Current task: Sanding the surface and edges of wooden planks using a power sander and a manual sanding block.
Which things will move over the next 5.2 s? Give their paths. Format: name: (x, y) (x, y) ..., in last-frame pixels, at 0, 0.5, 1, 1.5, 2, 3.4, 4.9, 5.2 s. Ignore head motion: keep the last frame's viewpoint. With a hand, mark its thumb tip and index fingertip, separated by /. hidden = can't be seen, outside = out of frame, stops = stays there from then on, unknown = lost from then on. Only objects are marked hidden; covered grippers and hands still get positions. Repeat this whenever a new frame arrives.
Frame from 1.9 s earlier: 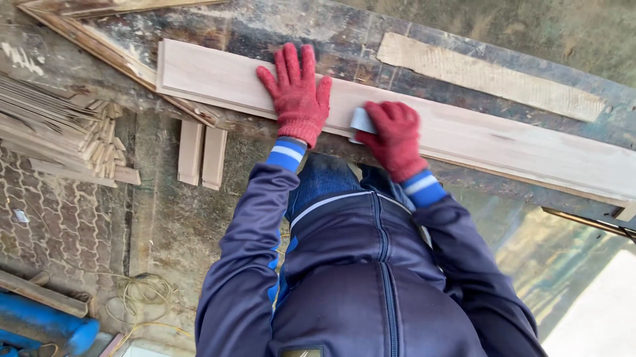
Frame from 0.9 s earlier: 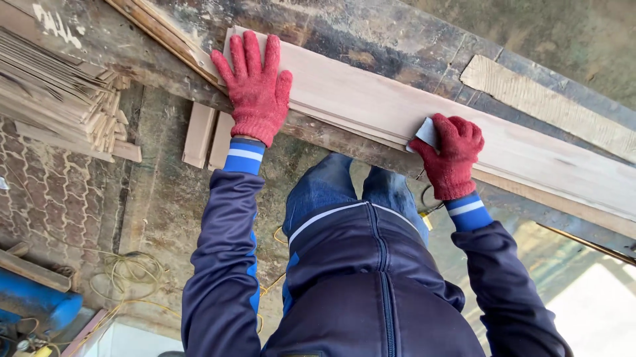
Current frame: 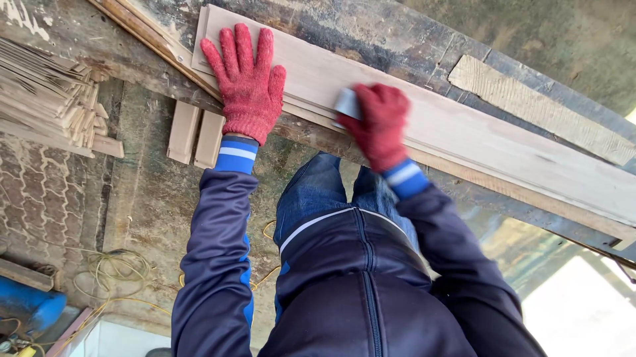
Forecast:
folded piece of sandpaper: (347, 103) (384, 120) (425, 138) (371, 118) (519, 181) (556, 193) (558, 179) (615, 206)
left hand: (282, 68)/(265, 31) (279, 68)/(262, 30) (282, 69)/(264, 30) (280, 65)/(263, 26) (398, 69)/(400, 35) (462, 99)/(468, 66) (532, 114)/(546, 82) (526, 114)/(545, 83)
right hand: (338, 119)/(356, 88) (364, 129)/(385, 102) (402, 143)/(427, 120) (364, 129)/(386, 97) (502, 181)/(535, 170) (535, 196)/(564, 180) (546, 183)/(576, 167) (590, 207)/(622, 195)

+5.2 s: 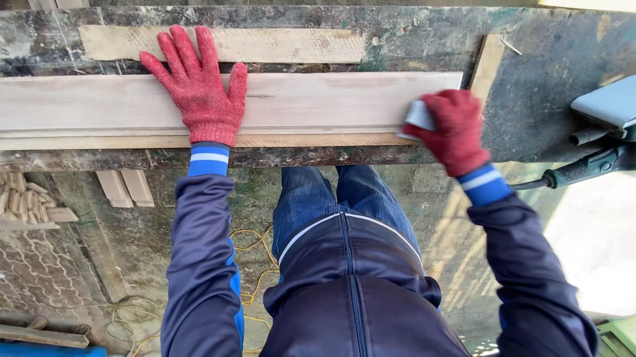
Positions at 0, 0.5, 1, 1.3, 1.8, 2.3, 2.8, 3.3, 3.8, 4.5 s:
folded piece of sandpaper: (417, 118) (442, 119) (429, 113) (440, 116) (350, 116) (373, 121) (441, 121) (336, 119) (235, 114) (368, 108)
left hand: (247, 64)/(205, 28) (243, 64)/(198, 29) (237, 63)/(191, 28) (241, 62)/(193, 27) (239, 64)/(192, 29) (240, 65)/(194, 33) (246, 63)/(196, 28) (234, 56)/(182, 20) (210, 50)/(164, 25) (221, 55)/(169, 23)
right hand: (395, 131)/(413, 102) (421, 130)/(438, 98) (411, 126)/(427, 94) (424, 127)/(441, 97) (351, 126)/(352, 95) (374, 130)/(378, 98) (421, 132)/(436, 103) (325, 129)/(333, 101) (236, 128)/(237, 93) (365, 120)/(372, 86)

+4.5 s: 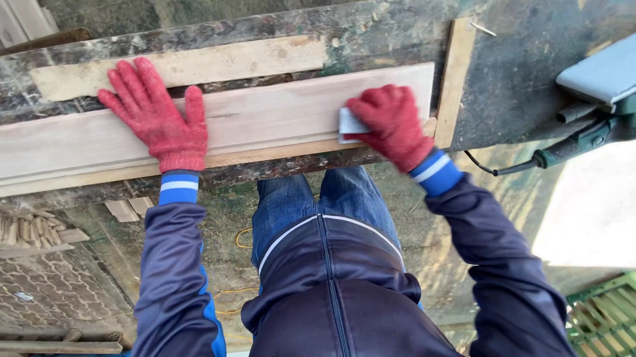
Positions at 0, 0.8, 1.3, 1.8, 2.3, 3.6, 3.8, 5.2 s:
folded piece of sandpaper: (351, 124) (416, 125) (377, 105) (291, 95) (283, 93) (421, 82) (418, 61) (417, 64)
left hand: (198, 85)/(142, 60) (198, 83)/(140, 57) (214, 98)/(160, 70) (210, 106)/(181, 74) (210, 109)/(182, 76) (298, 85)/(277, 48) stops
right hand: (350, 136)/(353, 102) (403, 135)/(416, 106) (371, 101)/(373, 84) (289, 86)/(286, 75) (293, 82)/(284, 71) (423, 66)/(441, 64) (422, 49)/(439, 47) (424, 55)/(441, 48)

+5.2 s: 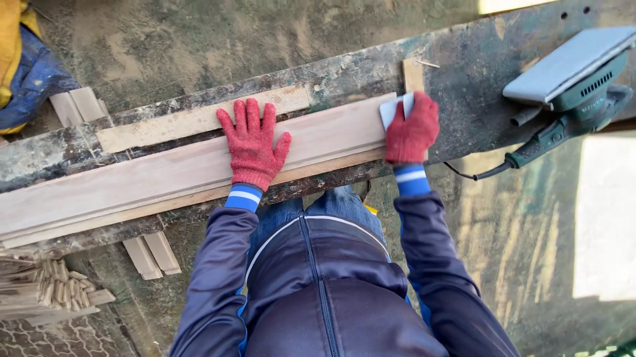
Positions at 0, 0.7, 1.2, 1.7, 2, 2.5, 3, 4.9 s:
long pale wooden plank: (169, 173) (169, 173) (169, 173) (169, 173) (189, 186) (127, 239) (137, 242) hidden
folded piece of sandpaper: (395, 111) (417, 127) (325, 127) (269, 184) (180, 294) outside outside outside
left hand: (288, 134)/(271, 105) (283, 131)/(258, 106) (99, 193)/(71, 205) outside outside outside outside unknown
right hand: (401, 103)/(414, 98) (421, 119)/(436, 107) (320, 118)/(319, 102) (268, 182)/(276, 170) (172, 288)/(181, 273) outside outside outside

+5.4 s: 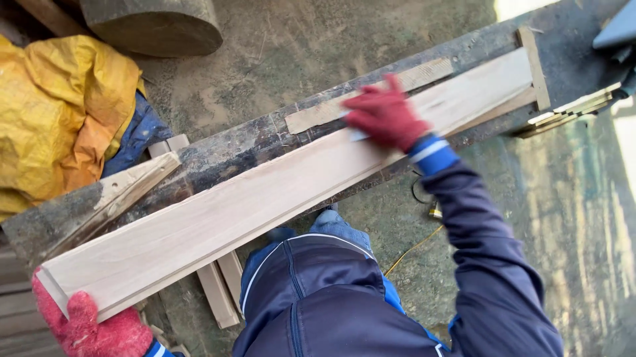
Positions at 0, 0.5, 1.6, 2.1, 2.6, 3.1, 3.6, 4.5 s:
folded piece of sandpaper: (356, 127) (402, 98) (431, 124) (297, 171) (223, 196) (247, 174) (177, 192) (115, 205)
right hand: (343, 119)/(342, 104) (390, 96)/(389, 71) (430, 132)/(431, 119) (289, 181)/(289, 161) (233, 243)/(215, 179) (247, 180)/(239, 173) (177, 195)/(163, 190) (127, 199)/(102, 202)

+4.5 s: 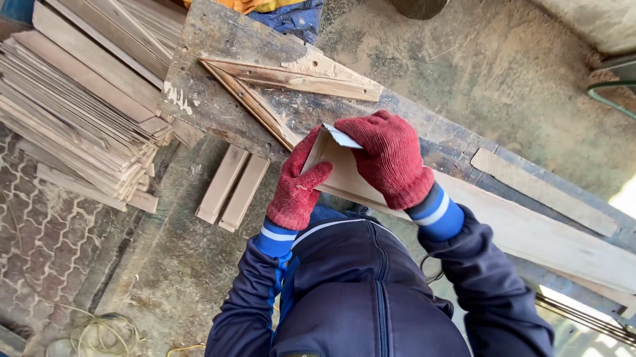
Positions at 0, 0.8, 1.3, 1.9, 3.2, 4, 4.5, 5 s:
long pale wooden plank: (477, 216) (481, 227) (498, 219) (501, 226) (497, 216) (509, 207) (516, 209) (524, 212)
folded piece of sandpaper: (341, 137) (349, 144) (508, 185) (502, 204) (547, 222) outside outside (606, 221)
left hand: (326, 163)/(314, 127) (326, 165)/(313, 127) (321, 167)/(303, 127) (316, 179)/(295, 144) (299, 182)/(284, 135) (474, 213)/(455, 197) (491, 202)/(464, 190) (504, 203)/(481, 191)
right hand: (353, 138)/(337, 127) (365, 148)/(349, 136) (498, 185)/(495, 176) (498, 201)/(496, 195) (545, 235)/(539, 223) outside outside (609, 223)/(612, 218)

